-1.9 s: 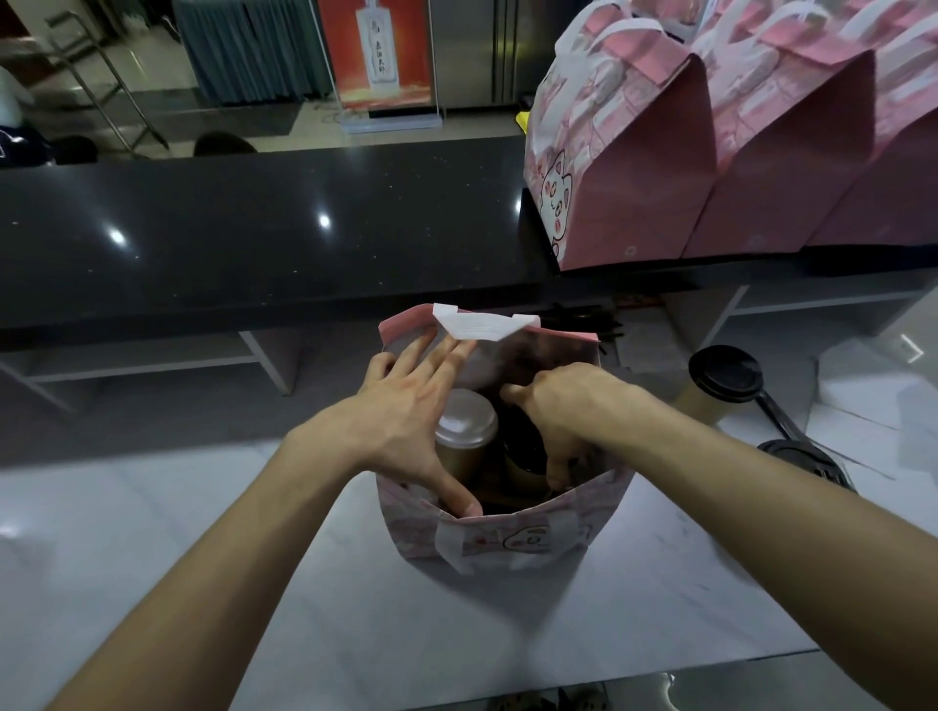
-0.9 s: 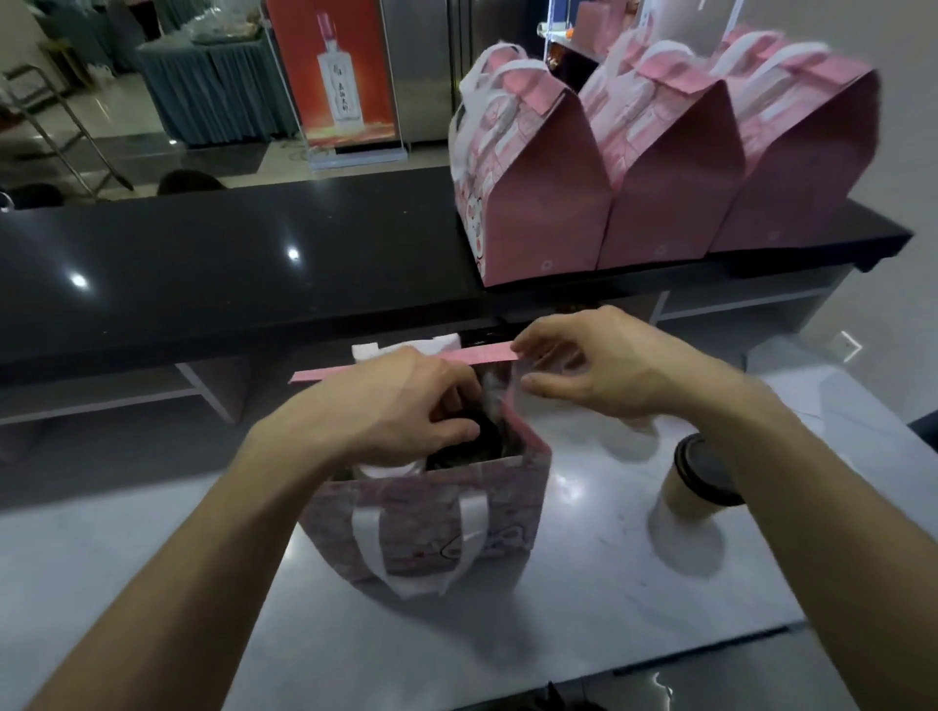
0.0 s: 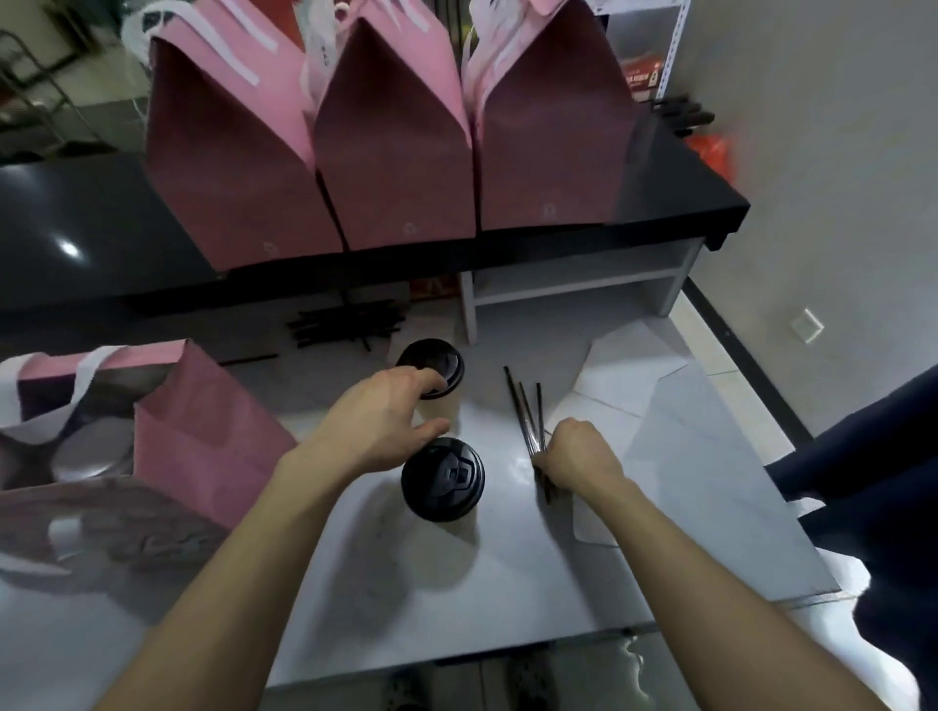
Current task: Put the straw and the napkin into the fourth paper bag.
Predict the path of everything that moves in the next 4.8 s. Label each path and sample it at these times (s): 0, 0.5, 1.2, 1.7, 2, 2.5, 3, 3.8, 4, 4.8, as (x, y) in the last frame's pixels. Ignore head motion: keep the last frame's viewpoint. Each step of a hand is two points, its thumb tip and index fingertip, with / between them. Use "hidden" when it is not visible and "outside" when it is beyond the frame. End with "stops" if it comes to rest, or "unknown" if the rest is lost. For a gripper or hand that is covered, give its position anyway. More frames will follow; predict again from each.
black wrapped straws: (528, 432) (508, 392) (475, 372) (533, 354) (530, 344) (543, 329) (533, 321) (470, 286) (398, 286) outside
white paper napkins: (627, 367) (627, 367) (627, 367) (627, 367) (627, 367) (616, 362) (583, 349) (503, 345) (437, 353) (32, 349)
left hand: (448, 416)/(443, 373) (517, 365)/(504, 378) (481, 344)/(480, 369) (544, 334)/(551, 356) (537, 330)/(549, 350) (577, 369)/(568, 337) (557, 345)/(551, 340) (498, 326)/(469, 337) (430, 320)/(404, 294) outside
right hand: (545, 459)/(561, 459) (507, 417)/(523, 424) (538, 400)/(544, 409) (588, 321)/(576, 334) (639, 408)/(637, 397) (636, 372)/(630, 373) (634, 375)/(639, 362) (498, 378)/(509, 332) (464, 350)/(456, 348) (18, 349)/(23, 363)

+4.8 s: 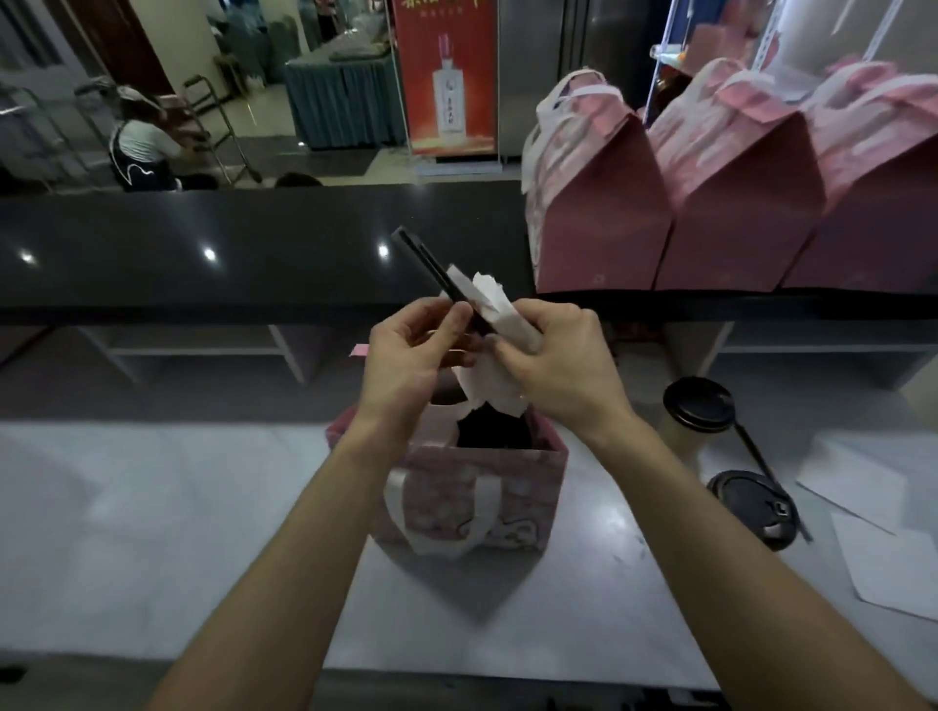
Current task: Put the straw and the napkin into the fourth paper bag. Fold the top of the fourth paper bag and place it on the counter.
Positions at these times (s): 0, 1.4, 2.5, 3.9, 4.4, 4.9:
pink paper bag with white handles: (462, 469) (456, 456) (447, 455) stops
left hand: (465, 307)/(470, 309) (380, 468)/(391, 394) (379, 421)/(380, 368) (410, 381)/(418, 377) (412, 362)/(407, 357) (409, 342)/(415, 335)
right hand: (492, 336)/(495, 348) (533, 487)/(544, 422) (502, 483)/(507, 460) (519, 414)/(532, 379) (521, 412)/(531, 379) (524, 408)/(531, 375)

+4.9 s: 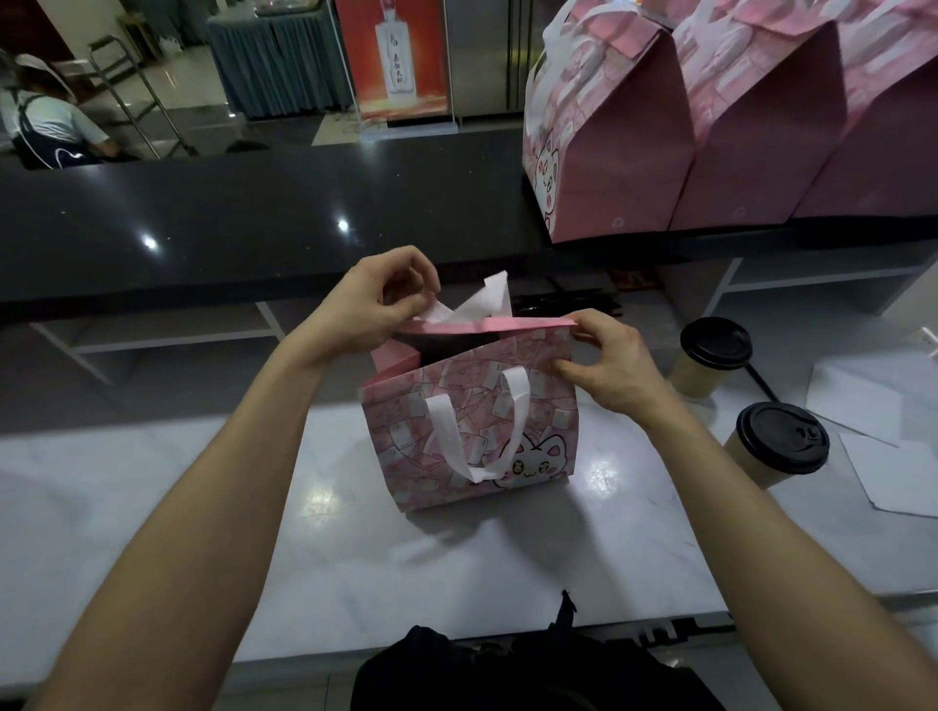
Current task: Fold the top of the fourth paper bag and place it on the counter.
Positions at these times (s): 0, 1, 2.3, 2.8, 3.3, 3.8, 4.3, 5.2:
pink paper bag with white handles: (472, 413) (472, 414) (469, 417) (467, 423) (469, 417) (472, 412) (474, 412) (469, 482)
left hand: (429, 303)/(435, 296) (401, 365)/(380, 353) (437, 325)/(449, 319) (451, 363)/(451, 360) (387, 367)/(385, 359) (402, 337)/(395, 285) (406, 468)/(410, 437) (446, 615)/(388, 507)
right hand: (550, 363)/(553, 329) (547, 369)/(552, 335) (474, 331)/(488, 317) (479, 370)/(491, 369) (531, 361)/(544, 361) (534, 389)/(540, 386) (495, 486)/(523, 453) (512, 631)/(552, 484)

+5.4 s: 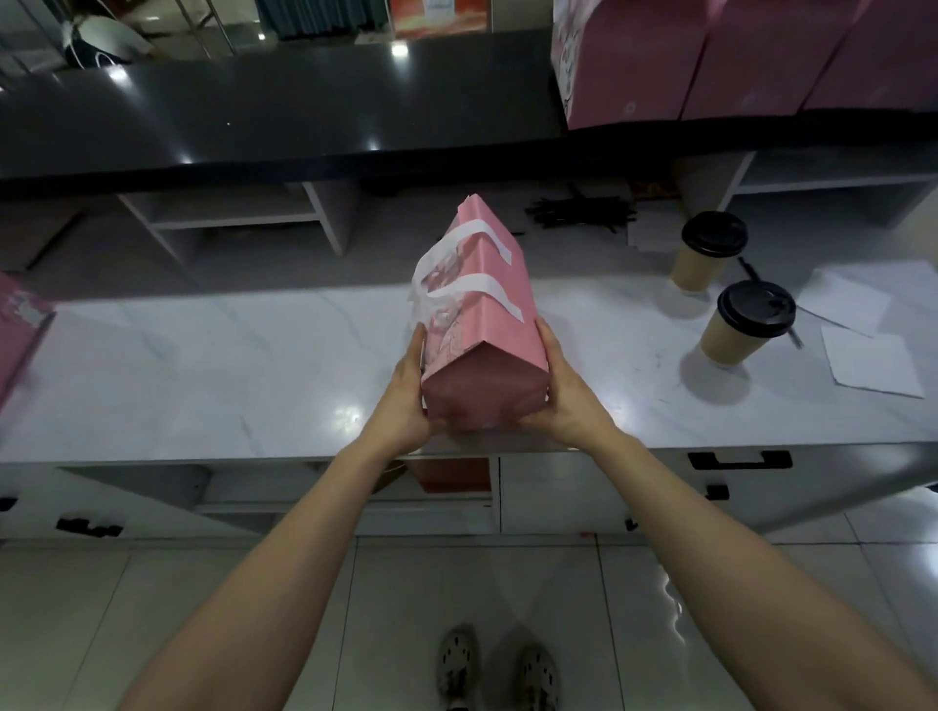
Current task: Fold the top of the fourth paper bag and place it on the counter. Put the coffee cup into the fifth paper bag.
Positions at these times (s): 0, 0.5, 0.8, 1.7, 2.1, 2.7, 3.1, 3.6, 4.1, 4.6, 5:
pink paper bag with white handles: (481, 320) (463, 231) (478, 49) (502, 48) (509, 38) (500, 40) stops
pink paper bag with white handles: (19, 330) (19, 330) (19, 330) (19, 330) (19, 330) (19, 330) (19, 330) (19, 330) outside (142, 327) (276, 351)
left hand: (474, 425)/(426, 320) (449, 337)/(398, 205) (461, 167)/outside (507, 99)/(457, 20) (510, 85)/(463, 18) (385, 220)/(374, 185) (164, 329)/(154, 303) outside outside (9, 259)/outside (216, 237)/(228, 223)
right hand: (490, 417)/(538, 311) (467, 346)/(523, 227) (493, 169)/(547, 25) (536, 244)/(559, 203) (537, 281)/(561, 247) (463, 289)/(474, 255) (280, 312)/(283, 276) outside outside (118, 223)/(119, 233) (287, 254)/(337, 227)

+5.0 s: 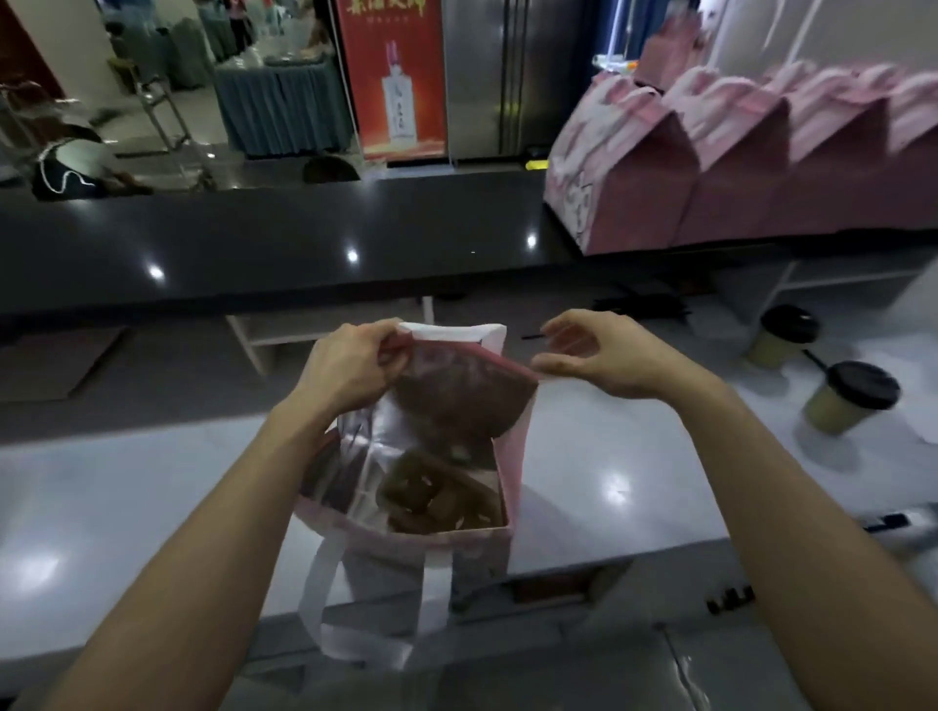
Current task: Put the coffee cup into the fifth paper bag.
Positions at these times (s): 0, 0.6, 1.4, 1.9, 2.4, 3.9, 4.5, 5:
pink paper bag with white handles: (425, 462) (649, 414) (714, 381) (778, 359) (764, 358) (765, 375) (754, 370) (749, 372)
paper coffee cup with black lid: (781, 336) (781, 336) (767, 327) (904, 219) (702, 388) (672, 386) stops
paper coffee cup with black lid: (850, 397) (850, 397) (850, 397) (850, 397) hidden (894, 271) (740, 348) (734, 372)
left hand: (409, 353)/(412, 339) (640, 303)/(640, 293) (670, 295)/(663, 290) (749, 323)/(704, 305) (752, 381)/(698, 288) (758, 330)/(742, 305) (763, 383)/(704, 287) (764, 377)/(706, 289)
right hand: (528, 367)/(540, 338) (811, 362)/(783, 354) (755, 331)/(762, 309) outside/(890, 170) (723, 399)/(675, 356) (885, 272)/(888, 236) (761, 365)/(706, 315) (754, 389)/(707, 346)

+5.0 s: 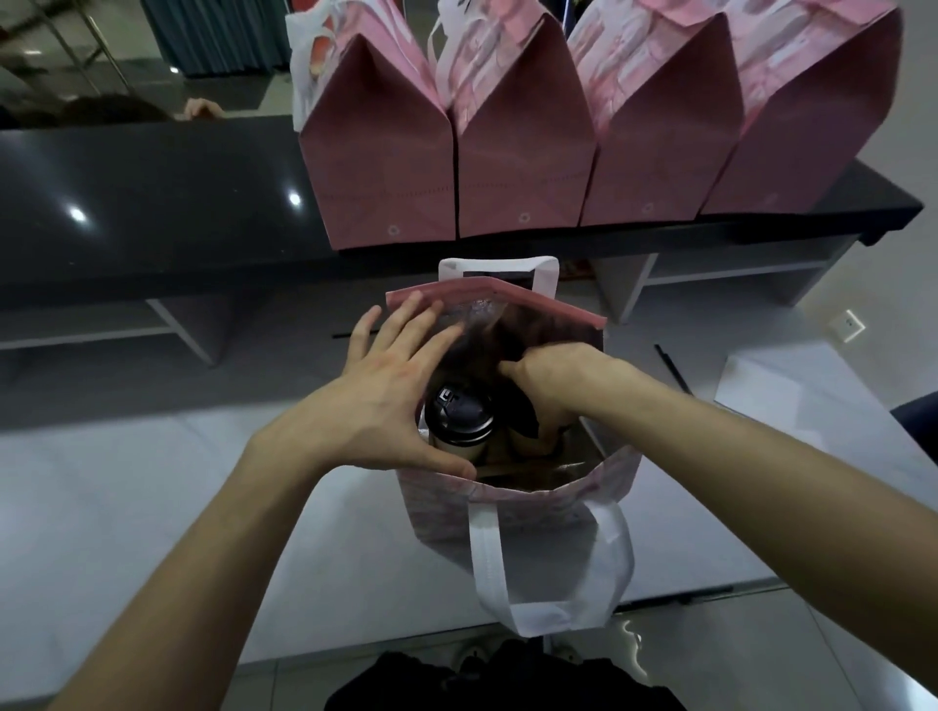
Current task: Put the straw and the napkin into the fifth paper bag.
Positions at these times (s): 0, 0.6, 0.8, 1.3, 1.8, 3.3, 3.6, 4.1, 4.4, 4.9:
paper coffee cup with black lid: (528, 415) (595, 404) stops
black wrapped straws: (674, 371) (674, 371) (683, 397) (695, 400) (668, 382) (678, 312) (671, 317) (711, 324) (726, 308) (627, 232)
white paper napkins: (769, 403) (769, 403) (769, 403) (769, 403) (769, 403) (833, 357) (822, 369) (831, 324) (875, 281) (835, 206)
left hand: (482, 463)/(462, 316) (671, 342)/(654, 307) (721, 349)/(699, 313) (695, 382)/(701, 390) (675, 374)/(679, 379) (723, 340)/(708, 337) (713, 342)/(699, 343) (720, 341)/(702, 346) (739, 319)/(726, 321) (466, 328)/(484, 311)
right hand: (540, 444)/(508, 376) (714, 358)/(722, 366) (695, 411)/(708, 416) (710, 417)/(719, 422) (764, 378)/(764, 376) (767, 341)/(761, 337) (758, 355)/(746, 348) (751, 328)/(747, 325) (763, 276)/(753, 284) (666, 203)/(664, 188)

